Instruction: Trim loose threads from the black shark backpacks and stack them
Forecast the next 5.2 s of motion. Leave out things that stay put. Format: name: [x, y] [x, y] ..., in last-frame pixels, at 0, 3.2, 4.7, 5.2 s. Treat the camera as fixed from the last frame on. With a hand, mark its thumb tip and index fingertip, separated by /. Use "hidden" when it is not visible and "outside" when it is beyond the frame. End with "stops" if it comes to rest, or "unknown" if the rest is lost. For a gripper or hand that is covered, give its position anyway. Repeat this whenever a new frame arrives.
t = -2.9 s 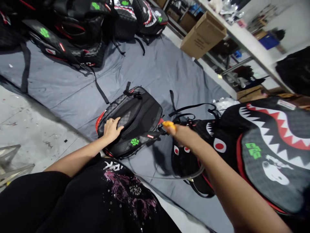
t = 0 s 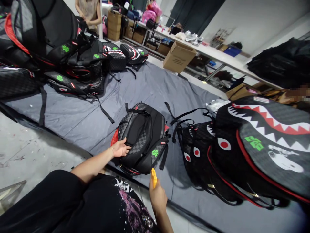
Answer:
yellow air blow gun with hose: [154, 177] hidden [169, 161] [152, 154]
black checkered shark backpack: [141, 137] [156, 134] [147, 127] [150, 127]
left hand: [125, 137]/[133, 147] [145, 142]/[151, 138] [165, 126]/[158, 127] [168, 130]/[159, 129]

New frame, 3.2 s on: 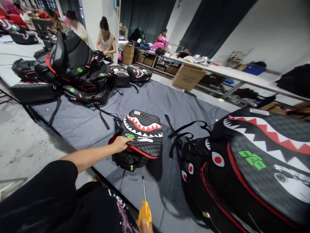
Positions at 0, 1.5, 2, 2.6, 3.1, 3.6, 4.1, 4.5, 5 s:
yellow air blow gun with hose: hidden [154, 170] [135, 160] [136, 172] [136, 159] [147, 168] [160, 179] [145, 194] [152, 180]
black checkered shark backpack: [140, 139] [128, 129] [130, 129] [138, 132] [143, 133] [141, 132] [140, 135] stops
left hand: [129, 145]/[136, 142] [141, 128]/[138, 130] [143, 132]/[139, 131] [147, 122]/[143, 123] [150, 124]/[145, 125] [148, 124]/[143, 125] [146, 125]/[142, 127] [133, 148]/[132, 148] unknown

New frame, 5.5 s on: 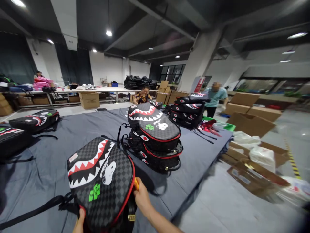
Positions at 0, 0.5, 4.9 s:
yellow air blow gun with hose: [136, 185] [199, 105] hidden
black checkered shark backpack: [102, 183] [168, 98] hidden
left hand: [83, 202]/[84, 196] [141, 105]/[145, 107] outside
right hand: [134, 192]/[131, 182] [190, 110]/[193, 110] unknown

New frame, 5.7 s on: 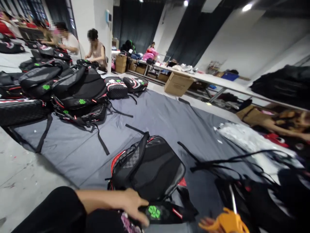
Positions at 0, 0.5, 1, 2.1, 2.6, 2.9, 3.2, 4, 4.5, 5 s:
yellow air blow gun with hose: hidden [227, 212] [171, 189] [164, 176] [192, 184] [223, 214] [232, 232] outside outside outside
black checkered shark backpack: [148, 175] [159, 179] [156, 182] [154, 179] [154, 180] [155, 180] [156, 180] [158, 173] [157, 170] [162, 171]
left hand: [144, 183]/[145, 175] [134, 178]/[138, 163] [128, 165]/[134, 179] [128, 168]/[132, 178] [142, 189]/[140, 172] outside/[165, 214] [157, 222]/[162, 210] [163, 210]/[164, 194] [133, 163]/[133, 167] [141, 168]/[146, 181]

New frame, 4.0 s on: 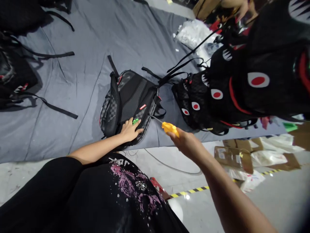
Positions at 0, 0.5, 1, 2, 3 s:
yellow air blow gun with hose: [170, 129] [145, 154] [137, 144] [143, 143] [144, 166]
left hand: [141, 128]/[139, 119] [105, 113]/[108, 116] [114, 112]/[123, 119] [108, 111]/[121, 119] [110, 112]/[122, 118]
right hand: [170, 131]/[172, 133] [143, 158]/[146, 161] [135, 148]/[137, 149] [139, 144]/[140, 145] [140, 165]/[140, 165]

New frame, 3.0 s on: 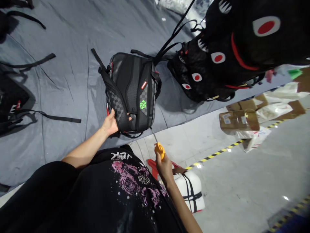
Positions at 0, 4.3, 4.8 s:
yellow air blow gun with hose: [160, 151] [141, 116] [154, 117]
black checkered shark backpack: [132, 94] [127, 105] [115, 104]
left hand: [113, 108]/[126, 111] [130, 82]/[125, 92] [113, 88]/[114, 98]
right hand: [155, 151]/[155, 151] [137, 121]/[141, 122] [152, 118]/[158, 122]

